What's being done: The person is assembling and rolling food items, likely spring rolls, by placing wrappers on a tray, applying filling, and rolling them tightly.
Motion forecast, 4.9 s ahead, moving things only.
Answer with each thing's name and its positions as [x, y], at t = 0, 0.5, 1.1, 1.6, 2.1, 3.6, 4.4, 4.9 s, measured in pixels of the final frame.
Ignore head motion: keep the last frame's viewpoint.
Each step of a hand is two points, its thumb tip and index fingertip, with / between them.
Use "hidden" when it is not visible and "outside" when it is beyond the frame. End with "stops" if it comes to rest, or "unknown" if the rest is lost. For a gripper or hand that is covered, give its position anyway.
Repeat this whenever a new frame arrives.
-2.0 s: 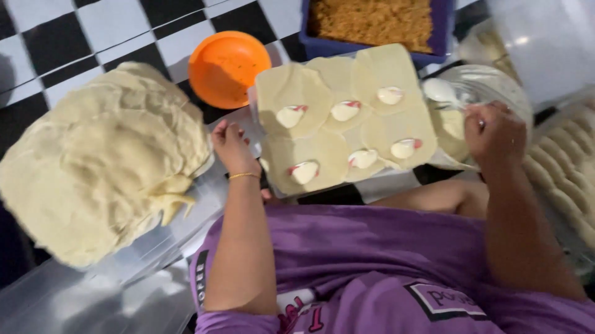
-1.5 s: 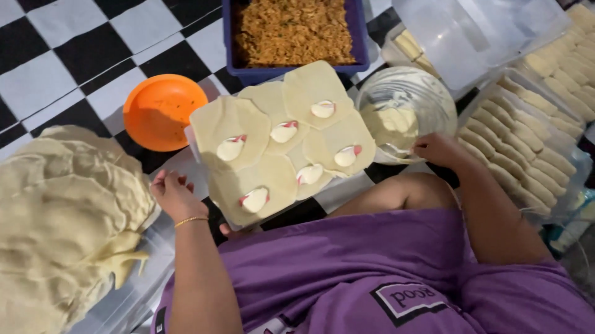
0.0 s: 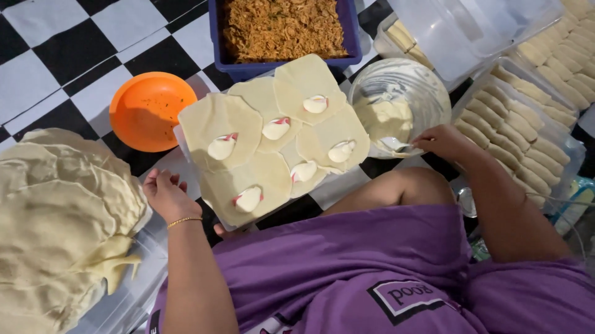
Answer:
metal spoon: [402, 146] [387, 134] [313, 167] [308, 167] [330, 98] [359, 122] stops
filled spring roll wrapper: [220, 135] [220, 135] [220, 135] [220, 135] [220, 135] [211, 124] [203, 115] [217, 113]
left hand: [165, 173]/[155, 172] [161, 175]/[152, 175] [162, 169]/[152, 168] [162, 167]/[153, 166] [164, 166]/[156, 164] [203, 147]/[198, 146] [191, 154]/[187, 151] [207, 143]/[205, 133]
right hand: [418, 144]/[418, 145] [407, 135]/[404, 140] [338, 167]/[335, 164] [337, 163]/[335, 163] [351, 101]/[352, 103] [237, 153]/[238, 146] [209, 142]/[207, 143] [260, 117]/[264, 114]

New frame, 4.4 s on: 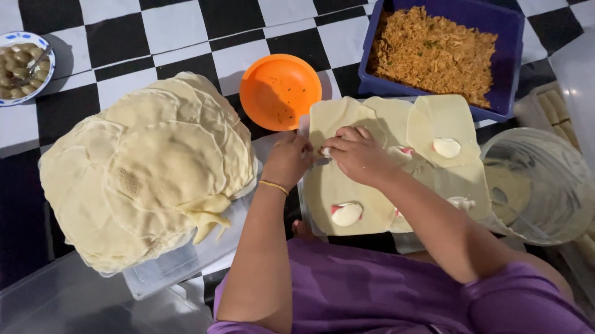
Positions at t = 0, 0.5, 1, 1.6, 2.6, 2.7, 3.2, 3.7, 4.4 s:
left hand: [311, 156]/[307, 151] [331, 154]/[333, 144] [337, 166]/[334, 154] [342, 173]/[330, 142] [347, 179]/[342, 144] [347, 174]/[341, 139] [343, 164]/[336, 145] [334, 158]/[331, 151] [342, 161]/[339, 148]
right hand: [337, 155]/[333, 154] [385, 151]/[389, 149] [357, 147]/[355, 147] [344, 100]/[345, 101] [346, 108]/[349, 107] [353, 113]/[356, 113] [365, 127]/[366, 124] [339, 120]/[342, 115] [357, 167]/[361, 147]

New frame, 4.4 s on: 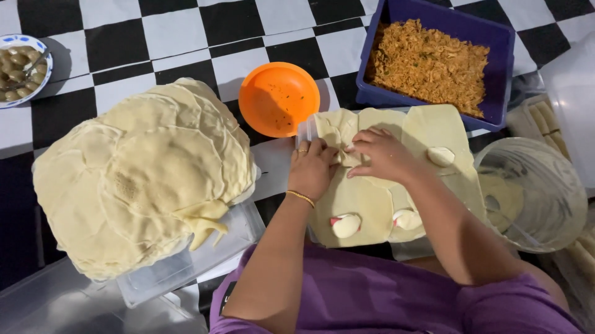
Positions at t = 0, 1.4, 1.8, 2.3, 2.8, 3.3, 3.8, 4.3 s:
filled spring roll wrapper: [337, 139] [339, 133] [343, 162] [344, 157] [345, 149] [345, 137] [352, 135] [367, 158]
left hand: [336, 168]/[333, 155] [331, 146]/[331, 134] [331, 173]/[331, 163] [332, 158]/[339, 150] [334, 157]/[331, 147] [332, 138]/[323, 132] [365, 150]/[357, 124] [333, 140]/[375, 134]
right hand: [351, 174]/[355, 155] [354, 140]/[353, 132] [358, 176]/[356, 168] [363, 155]/[353, 155] [359, 158]/[360, 148] [356, 149]/[363, 137] [371, 150]/[378, 104] [358, 204]/[374, 138]

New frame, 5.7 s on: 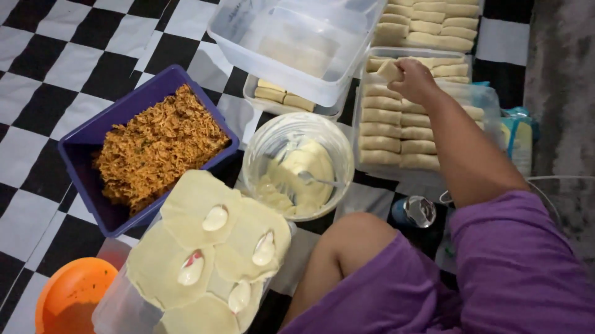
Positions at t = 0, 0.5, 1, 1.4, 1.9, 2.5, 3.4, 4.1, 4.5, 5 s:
filled spring roll wrapper: [197, 320] [197, 320] [197, 320] [172, 330] outside outside [160, 324] outside outside outside
filled spring roll wrapper: [203, 208] [203, 208] [203, 208] [203, 208] [203, 208] [203, 208] [203, 208] [203, 208] [203, 208] [185, 221]
right hand: [392, 86]/[397, 76] [388, 86]/[389, 77] [250, 125]/[240, 117] [216, 332]/[204, 328] [192, 314]/[189, 307] outside [191, 327]/[193, 322] [190, 260]/[186, 257] [230, 217]/[234, 209] [232, 217]/[233, 210]

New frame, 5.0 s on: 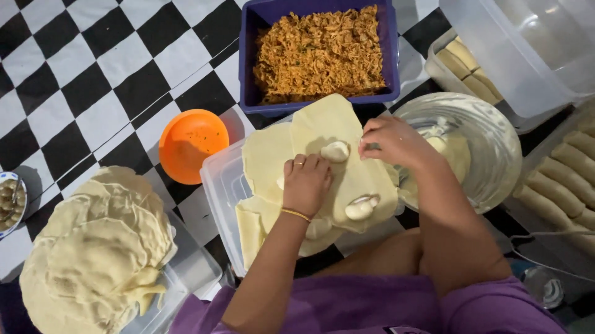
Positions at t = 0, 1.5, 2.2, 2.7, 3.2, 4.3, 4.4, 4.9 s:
left hand: [330, 174]/[325, 169] [348, 194]/[346, 185] [344, 184]/[342, 175] [324, 159]/[322, 152] [319, 152]/[312, 141] [323, 168]/[328, 155] [327, 167]/[329, 153] [345, 155]/[333, 135]
right hand: [363, 157]/[368, 152] [364, 153]/[369, 153] [362, 161]/[368, 158] [356, 140]/[359, 139] [339, 148]/[344, 148] [367, 139]/[368, 134] [366, 142]/[364, 131] [350, 140]/[352, 138]

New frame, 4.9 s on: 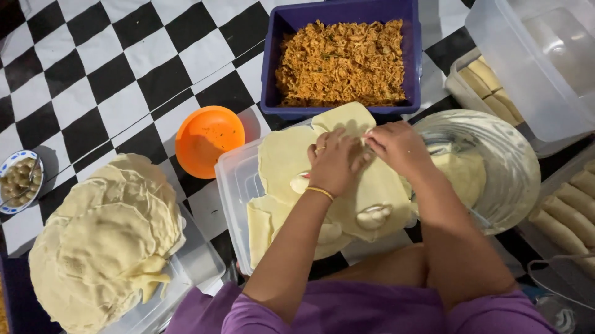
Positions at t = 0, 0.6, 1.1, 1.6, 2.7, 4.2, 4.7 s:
filled spring roll wrapper: [348, 126] [337, 130] [338, 128] [339, 125] [347, 141] [349, 124] [358, 135]
left hand: [363, 158]/[353, 137] [343, 164]/[337, 152] [343, 157]/[340, 148] [334, 138]/[326, 130] [336, 156]/[337, 144] [335, 131]/[338, 123] [351, 154]/[357, 133]
right hand: [370, 143]/[371, 141] [359, 151]/[354, 143] [352, 156]/[358, 143] [351, 134]/[357, 130] [363, 151]/[360, 142] [361, 121]/[362, 116] [352, 145]/[361, 125]

